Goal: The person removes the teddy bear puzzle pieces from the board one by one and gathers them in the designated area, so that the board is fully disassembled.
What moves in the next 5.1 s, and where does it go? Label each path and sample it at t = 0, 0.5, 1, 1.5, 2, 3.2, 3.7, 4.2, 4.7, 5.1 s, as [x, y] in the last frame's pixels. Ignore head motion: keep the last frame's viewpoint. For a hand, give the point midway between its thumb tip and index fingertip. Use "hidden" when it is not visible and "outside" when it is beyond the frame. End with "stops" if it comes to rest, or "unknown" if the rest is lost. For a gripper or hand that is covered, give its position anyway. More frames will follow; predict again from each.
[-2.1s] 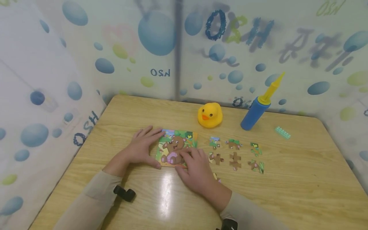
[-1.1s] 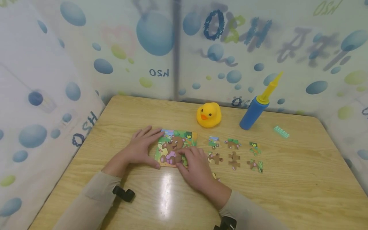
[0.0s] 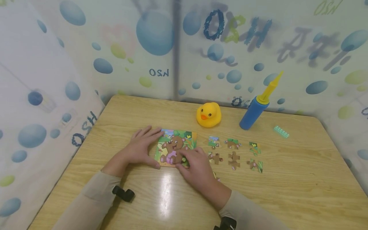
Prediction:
brown and purple puzzle piece: [174, 158] [175, 157] [193, 163] [225, 167] [238, 180] hidden [237, 184] stops
right hand: [173, 159] [174, 158] [193, 165] [225, 169] [237, 181] [210, 178] [195, 171] [181, 163] [180, 159] [180, 160]

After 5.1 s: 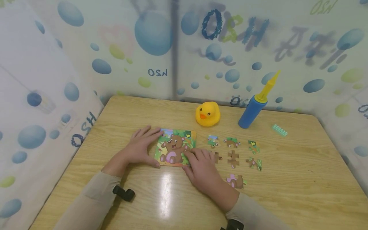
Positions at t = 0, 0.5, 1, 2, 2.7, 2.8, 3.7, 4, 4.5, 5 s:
green leafy puzzle piece: [186, 160] [186, 160] [186, 160] [186, 160] [186, 161] [187, 163] [224, 171] [236, 170] [253, 177] [258, 181]
right hand: [180, 159] [179, 158] [181, 159] [183, 159] [181, 162] [181, 163] [220, 173] [233, 171] [251, 176] [256, 181]

